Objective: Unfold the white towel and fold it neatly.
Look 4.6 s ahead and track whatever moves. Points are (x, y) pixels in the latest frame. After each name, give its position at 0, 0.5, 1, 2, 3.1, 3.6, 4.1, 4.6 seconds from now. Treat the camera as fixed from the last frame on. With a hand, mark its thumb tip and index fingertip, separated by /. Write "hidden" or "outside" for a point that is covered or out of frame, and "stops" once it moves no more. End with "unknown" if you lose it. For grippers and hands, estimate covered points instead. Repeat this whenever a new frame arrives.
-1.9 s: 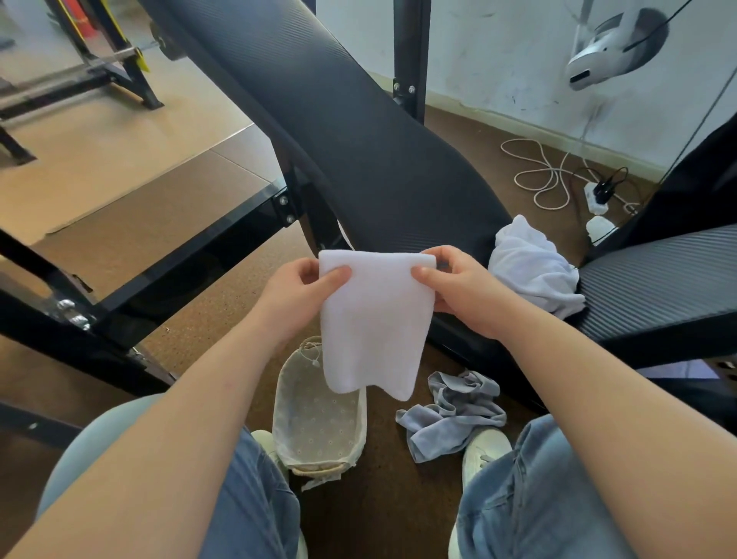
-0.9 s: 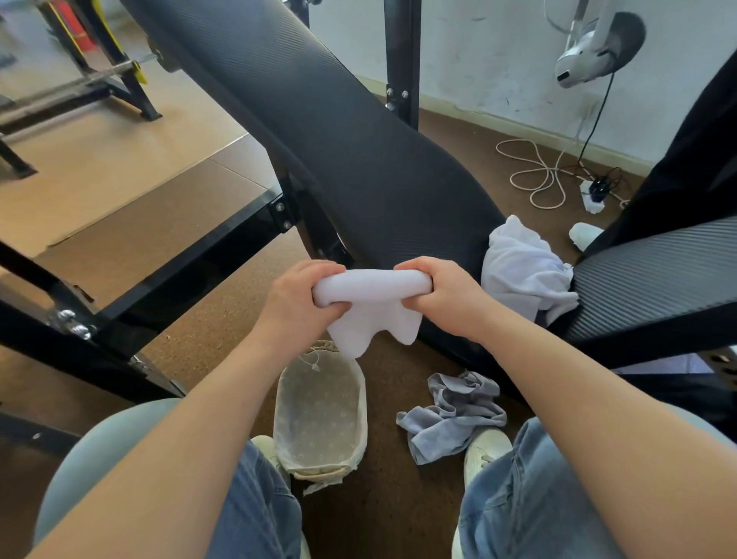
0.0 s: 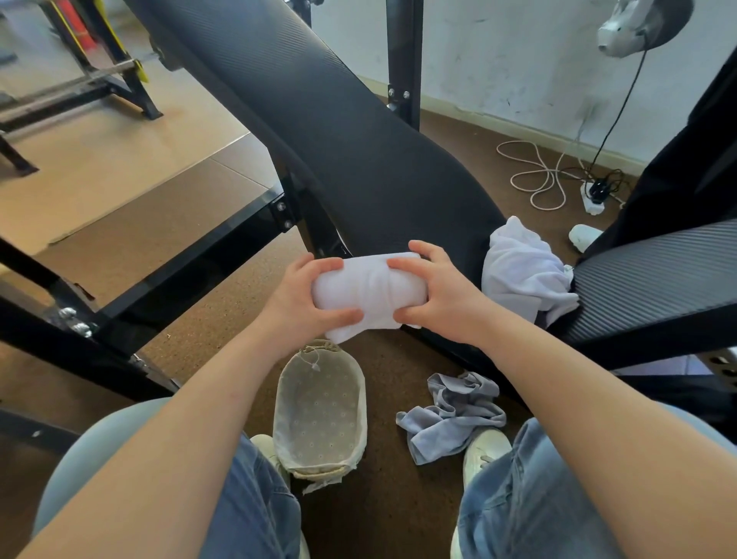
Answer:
white towel: (370, 294) (370, 292) (371, 352) (331, 358) (302, 387) (315, 432) (322, 446) (316, 445)
left hand: (360, 312)/(339, 262) (346, 306)/(337, 280) (337, 353)/(337, 312) (329, 343)/(307, 332) (288, 383)/(289, 379) (294, 424)/(305, 396) (299, 442)/(304, 431) (307, 456)/(313, 423)
right hand: (392, 313)/(386, 261) (403, 301)/(401, 271) (386, 305)/(387, 339) (329, 339)/(331, 334) (307, 389)/(305, 372) (328, 423)/(316, 415) (332, 435)/(321, 419) (331, 456)/(321, 442)

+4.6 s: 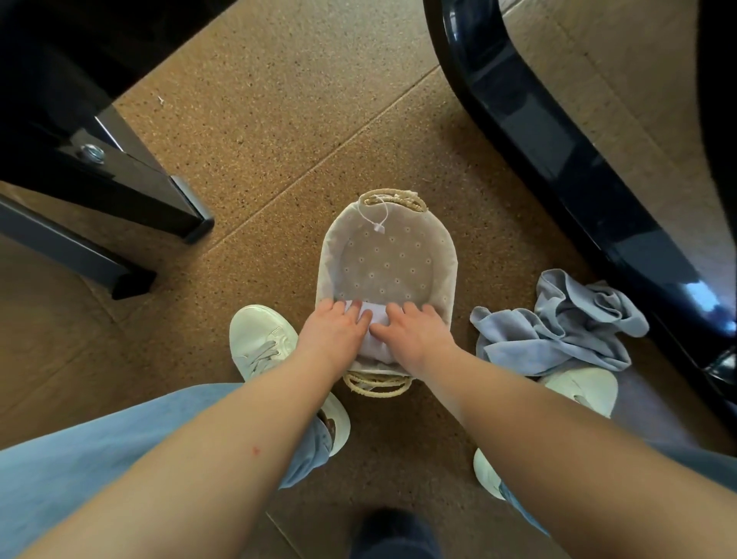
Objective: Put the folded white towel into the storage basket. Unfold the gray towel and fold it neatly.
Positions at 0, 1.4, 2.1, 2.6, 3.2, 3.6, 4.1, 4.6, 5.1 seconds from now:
white towel: (372, 331) (396, 354) stops
gray towel: (562, 328) (562, 328) (593, 362) (620, 452) outside hidden hidden hidden hidden
left hand: (358, 341)/(371, 300) (533, 347)/(548, 320) (566, 330)/(636, 279) outside/(729, 394) unknown
right hand: (391, 352)/(379, 328) (561, 359)/(552, 300) (618, 343)/(602, 323) outside unknown

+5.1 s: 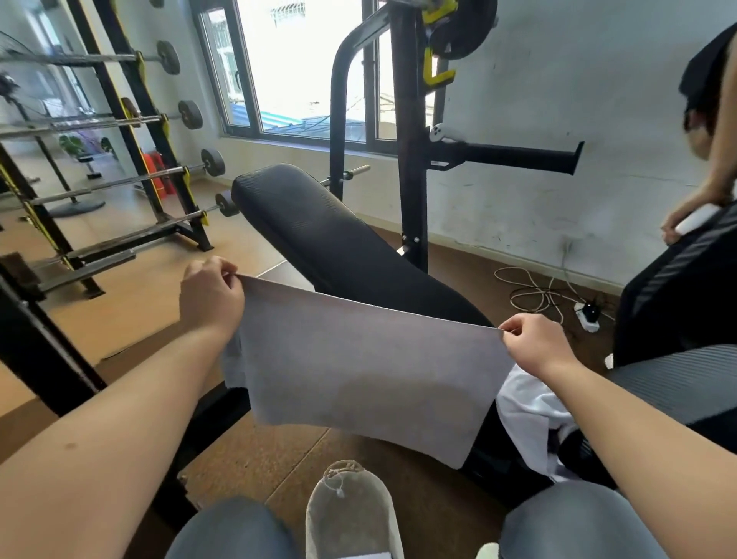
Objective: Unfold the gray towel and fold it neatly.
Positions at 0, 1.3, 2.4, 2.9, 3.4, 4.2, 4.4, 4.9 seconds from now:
gray towel: (366, 369) (395, 309) (384, 296) (385, 299) (391, 302) (375, 288) (372, 286) (399, 301)
left hand: (228, 276)/(231, 268) (357, 219)/(353, 207) (360, 250)/(341, 228) (356, 252)/(344, 231) (322, 247)/(312, 229) (291, 233)/(279, 222) (286, 229)/(278, 218) (321, 227)/(314, 229)
right hand: (506, 334)/(498, 336) (484, 312)/(498, 302) (415, 315)/(436, 298) (416, 311)/(436, 296) (370, 271)/(371, 255) (345, 211)/(335, 198) (348, 197)/(340, 191) (390, 209)/(381, 207)

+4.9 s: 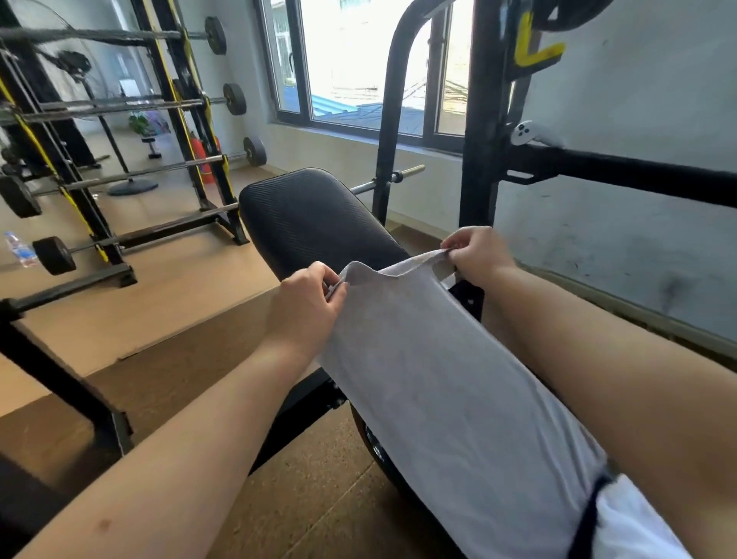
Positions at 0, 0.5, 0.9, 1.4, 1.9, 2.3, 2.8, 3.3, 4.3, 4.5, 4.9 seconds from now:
gray towel: (455, 409) (512, 460) (493, 444) (506, 466) (522, 494) (525, 498) (533, 478) (522, 442) (441, 538) stops
left hand: (346, 279)/(336, 281) (476, 389)/(467, 390) (549, 525)/(538, 516) outside (453, 481)/(434, 451) (433, 475)/(413, 458) (415, 445)/(414, 442) (352, 387)/(352, 378) (263, 418)/(264, 387) (260, 418)/(265, 378) (266, 439)/(275, 391)
right hand: (454, 253)/(440, 249) (573, 337)/(564, 337) (621, 440)/(605, 421) (648, 488)/(640, 484) (546, 390)/(552, 368) (534, 366)/(536, 377) (599, 348)/(587, 346) (714, 311)/(692, 308) (637, 417)/(642, 386) (666, 398)/(660, 387) (664, 408)/(639, 394)

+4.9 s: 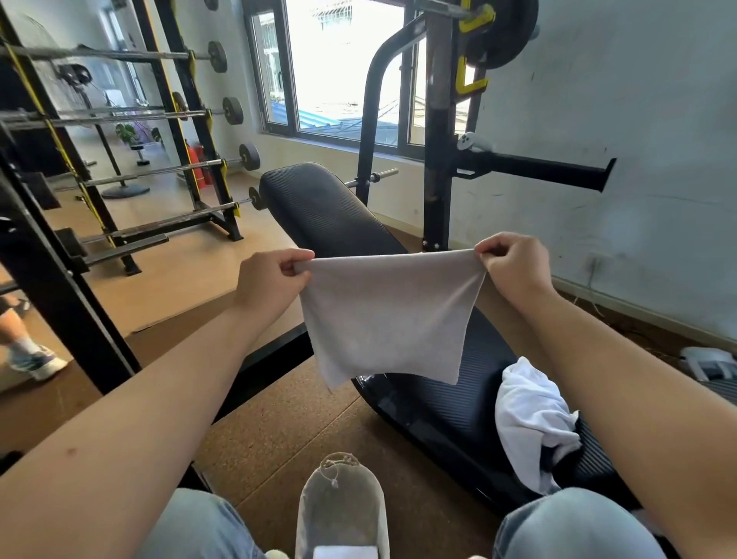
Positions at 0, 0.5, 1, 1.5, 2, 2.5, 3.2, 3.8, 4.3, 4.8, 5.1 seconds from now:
gray towel: (389, 317) (377, 341) (371, 344) (368, 392) (396, 401) (398, 427) (377, 413) (409, 432) (385, 397) (384, 410) (382, 426)
left hand: (305, 268)/(308, 250) (294, 286)/(295, 277) (271, 301)/(281, 298) (275, 341)/(281, 340) (348, 366)/(342, 342) (411, 344)/(404, 351) (318, 355)/(321, 341) (421, 365)/(419, 360) (380, 321)/(374, 307) (347, 345)/(351, 342) (341, 365)/(343, 363)
right hand: (485, 251)/(477, 248) (476, 292)/(465, 289) (457, 279)/(453, 275) (448, 316)/(443, 317) (416, 325)/(405, 325) (407, 350)/(401, 339) (439, 383)/(434, 375) (416, 359)/(416, 340) (393, 408)/(398, 373) (422, 395)/(412, 392) (414, 408)/(412, 405)

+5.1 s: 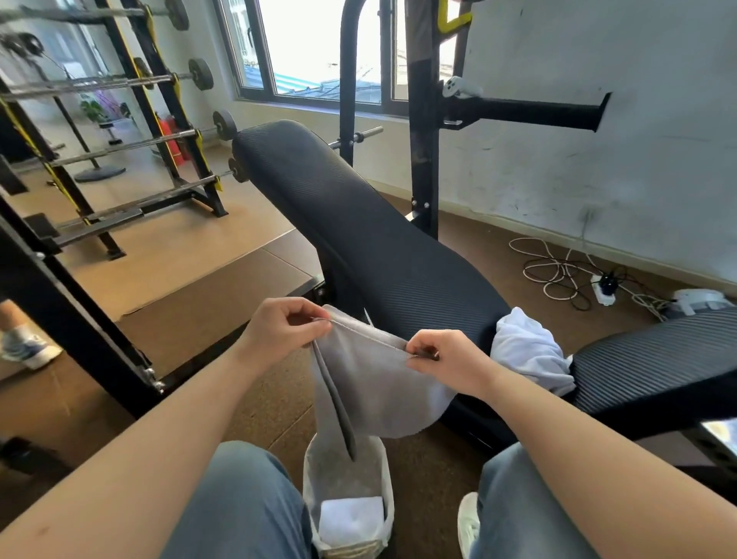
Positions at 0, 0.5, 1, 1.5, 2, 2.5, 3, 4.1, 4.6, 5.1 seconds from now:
gray towel: (374, 380) (360, 390) (362, 381) (396, 394) (392, 385) (393, 382) (396, 393) (396, 399) (392, 393) (383, 364)
left hand: (327, 322)/(329, 319) (330, 330)/(331, 328) (312, 334)/(314, 329) (335, 377)/(341, 375) (332, 362)/(336, 359) (327, 355)/(329, 352) (324, 366)/(331, 362) (325, 366)/(323, 368) (320, 359)/(323, 358) (310, 321)/(309, 323)
right hand: (406, 361)/(404, 358) (392, 392)/(387, 393) (434, 395)/(423, 394) (468, 360)/(460, 367) (471, 358)/(464, 362) (472, 360)/(471, 367) (472, 358)/(467, 363) (476, 369)/(472, 368) (471, 369)/(463, 364) (456, 324)/(458, 334)

